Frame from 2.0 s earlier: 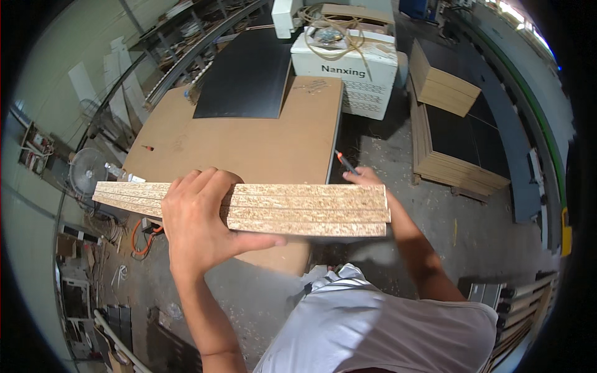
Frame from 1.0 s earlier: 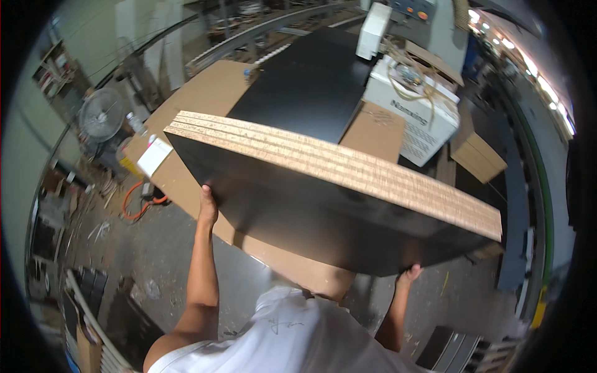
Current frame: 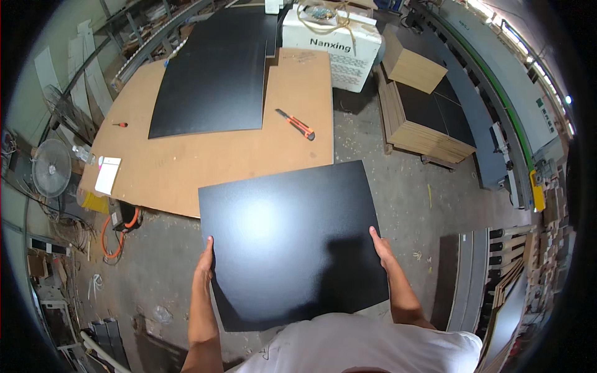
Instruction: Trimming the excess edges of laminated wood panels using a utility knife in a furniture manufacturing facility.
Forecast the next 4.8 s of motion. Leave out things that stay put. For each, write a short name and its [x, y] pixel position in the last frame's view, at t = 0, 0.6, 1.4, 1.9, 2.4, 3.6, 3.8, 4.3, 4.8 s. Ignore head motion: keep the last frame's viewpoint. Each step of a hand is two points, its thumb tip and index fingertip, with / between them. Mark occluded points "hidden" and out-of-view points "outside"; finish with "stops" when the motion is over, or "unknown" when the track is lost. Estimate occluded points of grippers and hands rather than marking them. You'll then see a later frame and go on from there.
stack of black laminated panels: [291, 244] [294, 241] [315, 179] [297, 88] [349, 54] [356, 87] [354, 88] [353, 74] [361, 64]
orange and black utility knife: [298, 125] [298, 125] [298, 125] [298, 125] [298, 125] [298, 125] [298, 125] [334, 110] [445, 105]
left hand: [210, 237]/[216, 248] [217, 295]/[222, 295] [81, 218]/[112, 198] [102, 123]/[97, 122] [358, 66]/[327, 33] [355, 75]/[310, 45] [351, 75]/[308, 43] [354, 75]/[310, 37] [362, 73]/[330, 34]
right hand: [373, 230]/[376, 243] [381, 272]/[379, 277] [456, 186]/[447, 149] [409, 81]/[413, 65] [423, 48]/[399, 47] [296, 116]/[300, 114] [293, 132]/[295, 129] [332, 118]/[330, 117] [436, 112]/[431, 105]

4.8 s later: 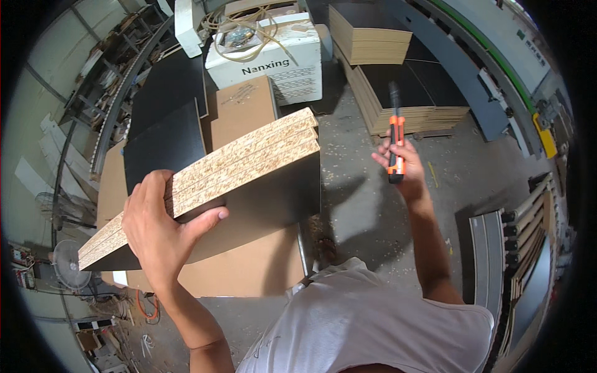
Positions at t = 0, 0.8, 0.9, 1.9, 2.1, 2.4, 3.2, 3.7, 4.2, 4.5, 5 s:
stack of black laminated panels: [224, 196] [210, 204] [211, 200] [214, 194] [215, 197] [218, 202] [197, 231] [192, 226] [226, 198] [228, 203] [238, 219]
orange and black utility knife: [396, 140] [378, 177] [374, 167] [364, 97] [331, 132] [279, 143] [240, 170] stops
left hand: [227, 213]/[169, 187] [230, 217]/[170, 190] [229, 215]/[170, 189] [228, 224]/[169, 194] [235, 225]/[172, 195] [232, 230]/[170, 202] [126, 281]/[123, 268] [125, 271]/[128, 264] [142, 271]/[146, 254] [137, 275]/[141, 257] [135, 270]/[142, 250]
right hand: [389, 143]/[383, 129] [409, 182]/[407, 158] [405, 173]/[405, 153] [377, 114]/[381, 101] [334, 147]/[334, 138] [281, 147]/[284, 135] [330, 197]/[330, 177] [349, 184]/[340, 173] [321, 185]/[319, 177] [316, 200]/[311, 175] [330, 229]/[328, 202]

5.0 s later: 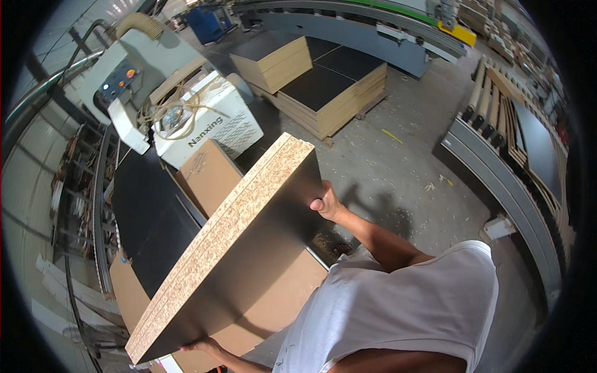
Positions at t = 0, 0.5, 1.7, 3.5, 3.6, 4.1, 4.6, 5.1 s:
stack of black laminated panels: [243, 247] [319, 203] [390, 78] [365, 85] [365, 86] [366, 90] [359, 83] [347, 72]
left hand: [179, 343]/[178, 325] [208, 317]/[208, 296] [331, 70]/[331, 88] [343, 51]/[339, 57] [341, 58]/[334, 62] [382, 104]/[385, 109] [371, 92]/[373, 96] [354, 78]/[359, 83]
right hand: [311, 206]/[302, 193] [408, 168]/[400, 162] [445, 80]/[445, 95] [394, 77]/[393, 88] unknown

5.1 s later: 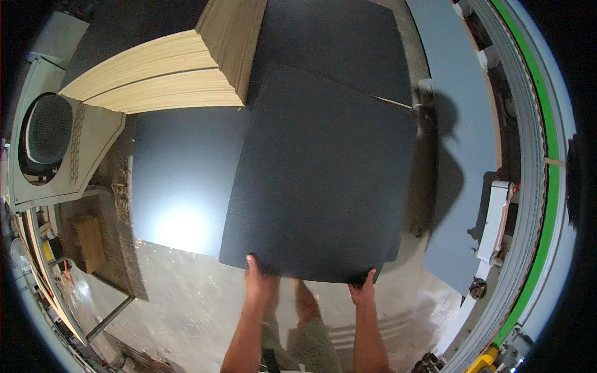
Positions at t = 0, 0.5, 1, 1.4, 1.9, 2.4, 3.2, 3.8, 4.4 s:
stack of black laminated panels: [317, 177] [319, 158] [310, 148] [313, 118] [320, 92] [322, 110] [314, 121] [315, 120] [311, 95]
left hand: [249, 257]/[266, 257] [226, 240]/[212, 237] [242, 219]/[229, 209] [241, 189]/[227, 181] [248, 146]/[232, 139] [249, 171]/[229, 148] [244, 188]/[229, 186] [240, 187]/[229, 183] [249, 139]/[236, 139]
right hand: [376, 270]/[361, 271] [377, 253]/[388, 262] [384, 224]/[396, 223] [386, 192]/[394, 193] [394, 141]/[404, 145] [393, 158]/[405, 152] [391, 199]/[406, 197] [392, 200]/[404, 191] [393, 155]/[408, 151]

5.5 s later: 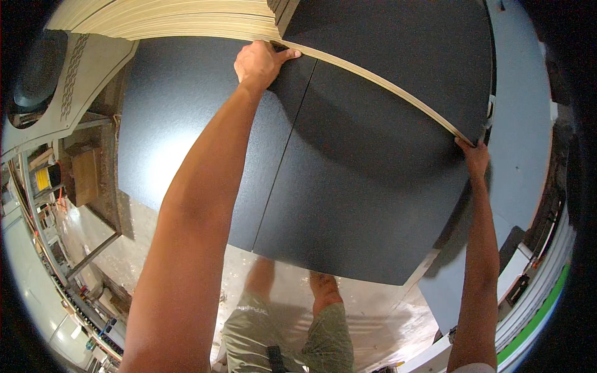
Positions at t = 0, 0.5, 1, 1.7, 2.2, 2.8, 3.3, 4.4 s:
stack of black laminated panels: [396, 48] [408, 14] [408, 14] [408, 14] hidden hidden hidden hidden
stack of black laminated panels: hidden hidden hidden [25, 206] [25, 206] [25, 206] [25, 206] [22, 189]
left hand: [298, 56]/[269, 56] [230, 275]/[229, 270] [237, 350]/[235, 340] [148, 331]/[153, 327] [158, 328]/[161, 327] [88, 309]/[90, 310] [49, 260]/[50, 258] [19, 174]/[24, 171]
right hand: [456, 142]/[475, 143] [394, 244]/[413, 223] [351, 305]/[354, 295] [155, 296]/[163, 297] [63, 276]/[64, 272] [51, 256]/[53, 254] [40, 234]/[43, 231] [22, 197]/[28, 194]

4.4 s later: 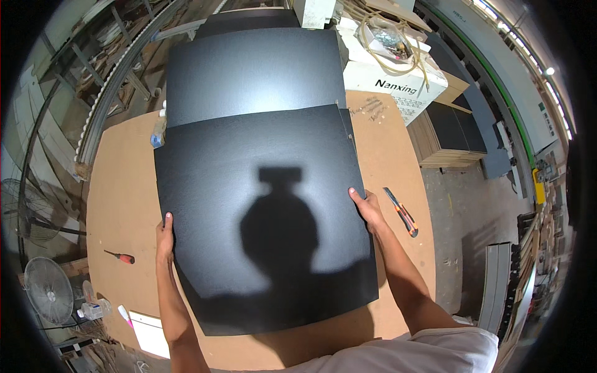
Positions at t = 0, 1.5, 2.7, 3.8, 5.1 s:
stack of black laminated panels: [266, 216] [379, 334] [381, 319] [382, 302] [382, 302]
black laminated panels: [254, 75] [254, 75] [254, 75] [269, 123] [288, 168]
left hand: [169, 213]/[171, 218] [300, 326]/[283, 319] [258, 291]/[235, 286] [200, 197]/[210, 186] [184, 192]/[184, 200]
right hand: [351, 190]/[353, 192] [430, 324]/[420, 327] [431, 263]/[438, 253] [392, 198]/[366, 194] [357, 224]/[353, 224]

